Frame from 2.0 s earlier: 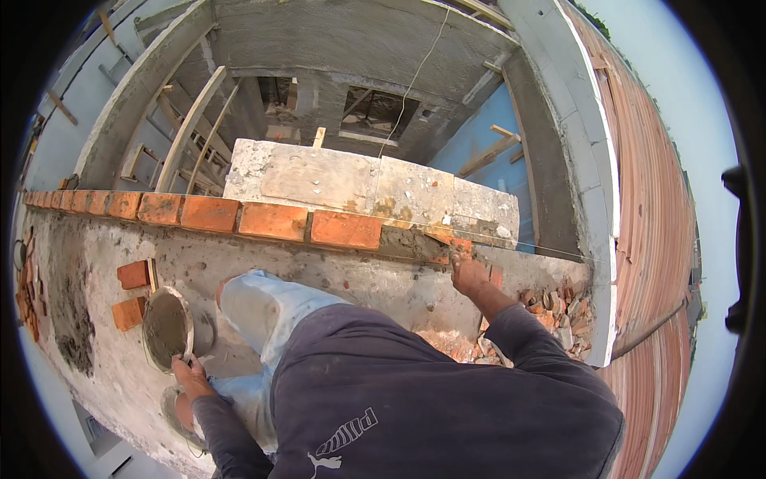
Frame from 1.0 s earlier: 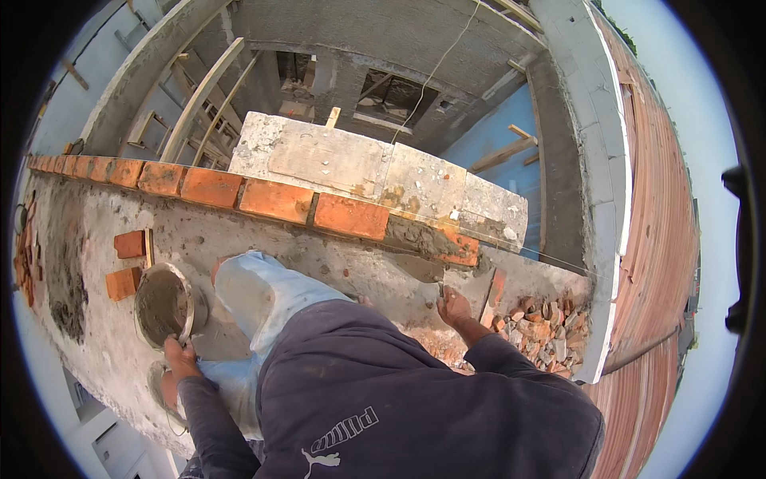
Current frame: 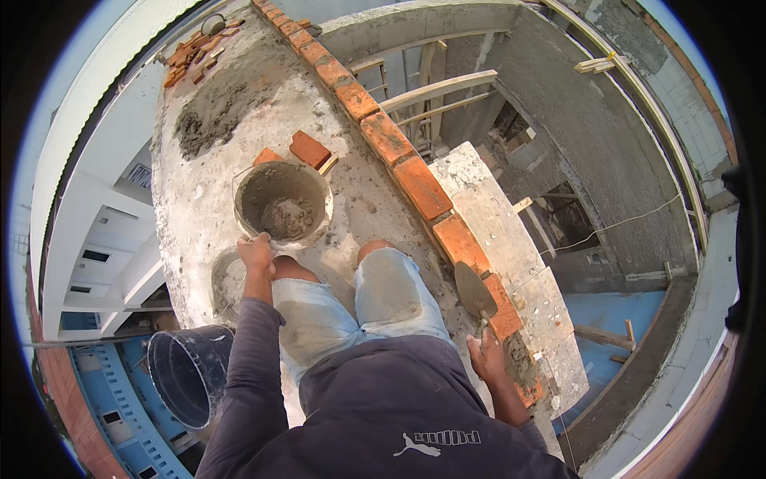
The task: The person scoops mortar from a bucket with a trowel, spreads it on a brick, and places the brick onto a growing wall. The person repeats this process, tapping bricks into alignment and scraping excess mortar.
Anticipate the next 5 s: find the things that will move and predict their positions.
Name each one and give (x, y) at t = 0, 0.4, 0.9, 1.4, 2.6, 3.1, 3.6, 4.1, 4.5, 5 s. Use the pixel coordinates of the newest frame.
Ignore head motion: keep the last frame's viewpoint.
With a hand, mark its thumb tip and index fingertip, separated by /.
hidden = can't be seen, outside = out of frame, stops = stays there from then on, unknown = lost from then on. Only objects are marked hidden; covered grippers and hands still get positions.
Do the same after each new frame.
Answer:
steel trowel with wooden handle: (479, 304) (292, 210) (274, 220) (274, 220) (274, 220) (274, 220) (274, 220) (266, 224) (257, 222) (517, 333)
small cement-coated mortar bucket: (283, 206) (283, 212) (263, 212) stops
orange clay brick: (268, 158) (268, 158) (268, 158) (272, 165) (481, 339) (522, 371) (534, 372) (526, 359) (525, 357) (547, 384)
left hand: (266, 235)/(258, 232) (269, 245)/(262, 242) (247, 261)/(231, 255) (312, 324)/(285, 308) (430, 282)/(447, 275) (490, 324)/(479, 316) (343, 236)/(333, 216) (270, 238)/(269, 228) (228, 224)/(228, 213) (431, 323)/(441, 308)
right hand: (469, 342)/(482, 333) (330, 242)/(333, 240) (310, 188)/(321, 178) (290, 184)/(308, 181) (438, 369)/(462, 309) (467, 369)/(520, 344) (518, 394)/(546, 367) (508, 379)/(535, 352) (510, 375)/(535, 351) (481, 343)/(470, 319)

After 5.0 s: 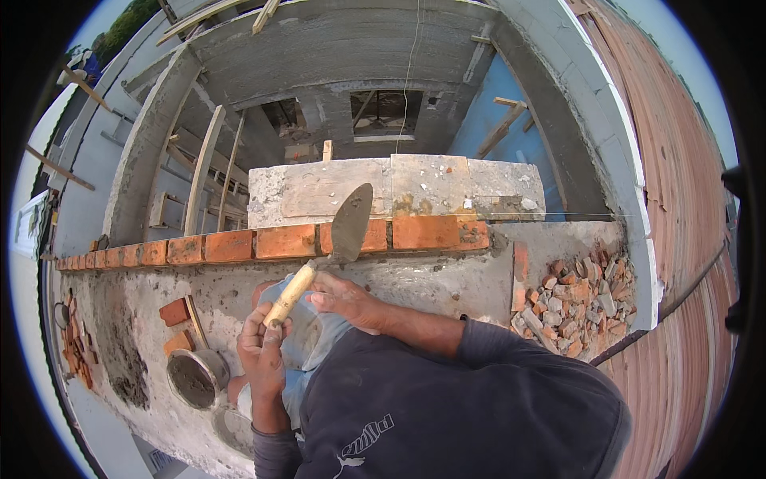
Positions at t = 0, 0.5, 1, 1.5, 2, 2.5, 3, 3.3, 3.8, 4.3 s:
steel trowel with wooden handle: (341, 245) (463, 231) (453, 234) (439, 230) (442, 233) (416, 238) (483, 231) (448, 235) (425, 236) (435, 196)
orange clay brick: (425, 232) (423, 231) (419, 233) (418, 232) (418, 233) (419, 235) (420, 236) (420, 236) (422, 235) (351, 238)
left hand: (272, 322)/(271, 305) (416, 260)/(418, 232) (410, 268)/(411, 236) (410, 271)/(411, 233) (407, 268)/(411, 237) (404, 269)/(404, 239) (406, 271)/(404, 235) (406, 272)/(403, 236) (401, 274)/(398, 238) (367, 254)/(348, 219)
right hand: (318, 288)/(310, 281) (450, 276)/(458, 276) (430, 268)/(439, 268) (430, 268)/(436, 270) (428, 273)/(435, 277) (433, 277)/(443, 272) (464, 271)/(463, 275) (434, 280)/(433, 288) (427, 282)/(429, 288) (439, 237)/(441, 235)

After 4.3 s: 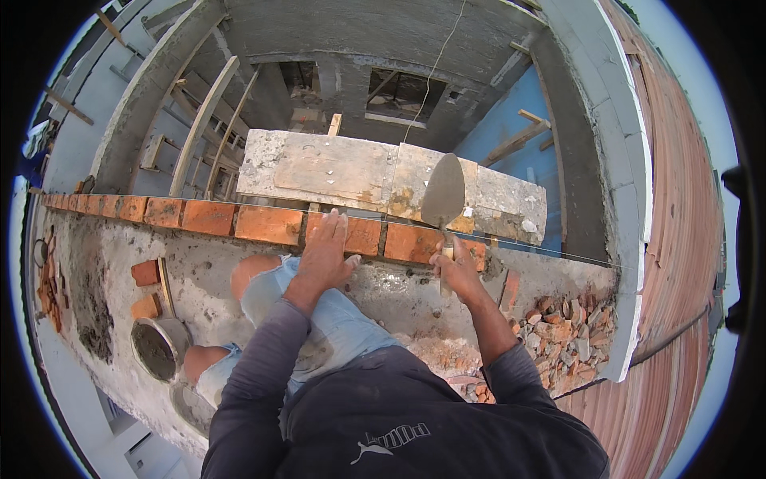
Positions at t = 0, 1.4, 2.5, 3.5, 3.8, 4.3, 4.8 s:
steel trowel with wooden handle: (443, 211) (270, 190) (235, 199) (231, 236) (219, 231) (294, 236) (305, 243)
left hand: (355, 258)/(341, 215) (264, 423)/(257, 422) (252, 412)/(242, 412) (252, 417)/(240, 412) stops
right hand: (435, 256)/(438, 253) (293, 189)/(300, 190) (247, 229)/(256, 227) (234, 260)/(241, 258) (212, 253)/(219, 255) (286, 253)/(286, 259) (311, 262)/(308, 270)

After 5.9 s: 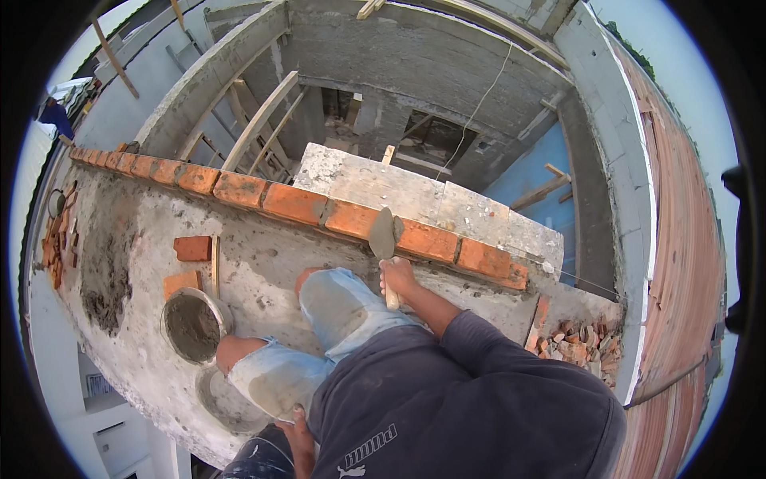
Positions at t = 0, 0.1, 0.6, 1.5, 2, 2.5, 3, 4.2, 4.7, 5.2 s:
steel trowel with wooden handle: (383, 244) (387, 238) (389, 246) (438, 261) (455, 261) (495, 293) (395, 267) (281, 218) (257, 215) (280, 212)
left hand: (298, 411)/(281, 407) (299, 411)/(282, 407) (300, 413)/(283, 407) (295, 408)/(278, 405) (294, 411)/(279, 409) (299, 414)/(280, 409) (301, 411)/(282, 407) (325, 413)/(303, 415) (328, 413)/(303, 414) (331, 412)/(305, 415)
right hand: (380, 260)/(380, 266) (394, 260)/(390, 266) (393, 260)/(389, 268) (434, 274)/(432, 279) (462, 280)/(458, 290) (513, 304)/(512, 298) (412, 274)/(416, 273) (281, 232)/(281, 239) (259, 232)/(259, 239) (299, 226)/(303, 225)

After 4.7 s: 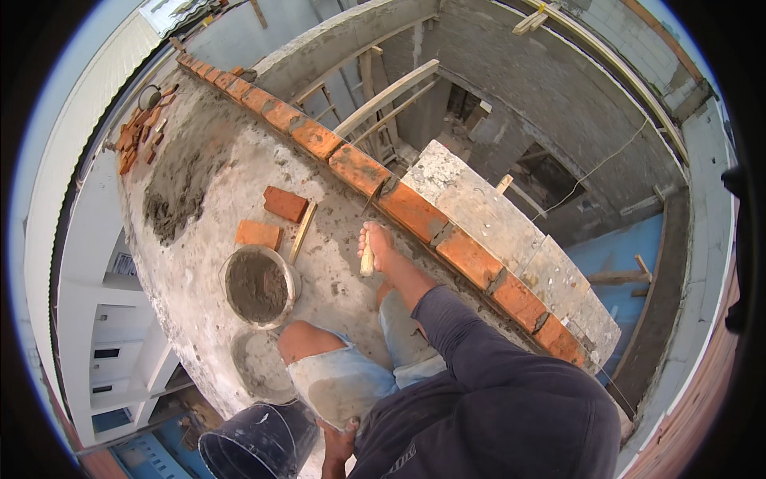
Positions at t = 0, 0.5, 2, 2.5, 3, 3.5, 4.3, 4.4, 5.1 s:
steel trowel with wooden handle: (370, 206) (394, 211) (408, 240) (489, 304) (402, 211) (349, 153) (324, 168) (323, 155) (346, 164)
left hand: (355, 421)/(329, 409) (358, 420)/(330, 409) (365, 428)/(325, 412) (354, 421)/(318, 407) (359, 421)/(320, 409) (373, 430)/(331, 418) (373, 436)/(342, 416) (369, 434)/(340, 417) (371, 429)/(333, 414)
right hand: (366, 224)/(363, 231) (408, 234)/(411, 233) (418, 262)/(423, 257) (498, 327)/(507, 320) (419, 238)/(418, 237) (356, 165)/(349, 173) (322, 172)/(319, 181) (326, 170)/(326, 179) (349, 165)/(354, 173)

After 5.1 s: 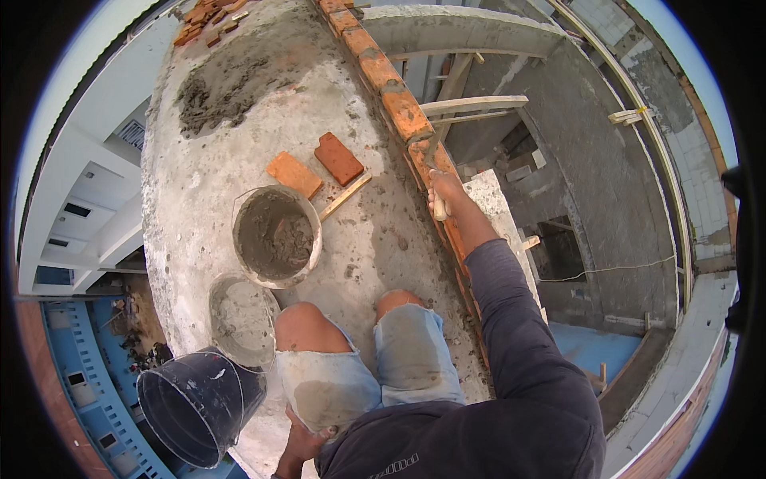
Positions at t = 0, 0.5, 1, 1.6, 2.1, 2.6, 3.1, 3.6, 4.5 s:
steel trowel with wooden handle: (430, 158) (300, 221) (288, 246) (333, 178) (447, 152) (427, 157) (438, 173) (422, 153) (429, 177)
left hand: (334, 431)/(296, 398) (335, 427)/(297, 396) (336, 431)/(296, 402) (326, 424)/(296, 394) (319, 415)/(302, 393) (322, 411)/(306, 391) (322, 411)/(309, 393) (320, 411)/(310, 395) (234, 334)/(231, 331)
right hand: (434, 161)/(432, 171) (348, 228)/(342, 213) (306, 265)/(305, 255) (362, 236)/(368, 217) (446, 181)/(453, 178) (436, 187)/(435, 185) (444, 192)/(445, 201) (425, 177)/(424, 180) (412, 203)/(413, 200)

